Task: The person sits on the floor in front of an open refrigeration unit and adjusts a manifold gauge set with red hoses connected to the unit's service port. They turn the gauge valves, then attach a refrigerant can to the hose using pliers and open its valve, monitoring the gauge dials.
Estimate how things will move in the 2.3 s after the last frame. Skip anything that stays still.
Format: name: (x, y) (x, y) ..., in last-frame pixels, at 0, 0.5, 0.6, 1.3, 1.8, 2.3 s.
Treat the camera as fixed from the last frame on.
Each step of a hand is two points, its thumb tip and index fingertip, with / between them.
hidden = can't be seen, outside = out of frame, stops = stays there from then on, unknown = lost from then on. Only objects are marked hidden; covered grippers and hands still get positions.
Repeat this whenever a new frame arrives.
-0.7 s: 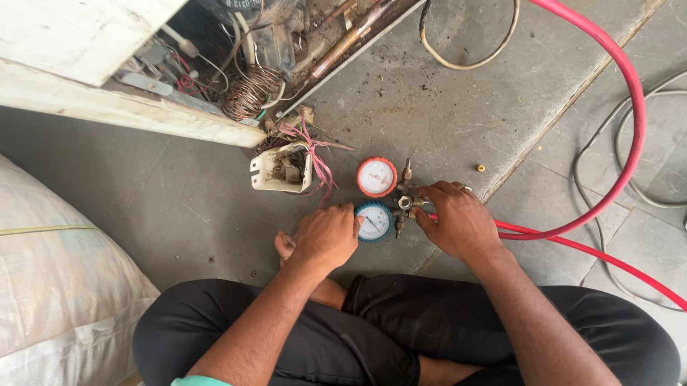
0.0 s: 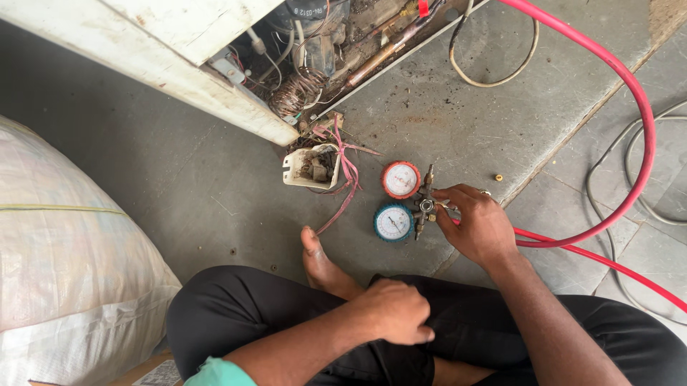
left hand: (430, 339)/(406, 323) (422, 340)/(402, 339) (424, 340)/(403, 337) (423, 340)/(403, 337) (421, 337)/(399, 334) (442, 302)/(409, 281)
right hand: (438, 209)/(435, 194) (436, 209)/(430, 199) (431, 213)/(425, 203) (454, 242)/(434, 204) (408, 258)/(396, 246) (427, 293)/(397, 236)

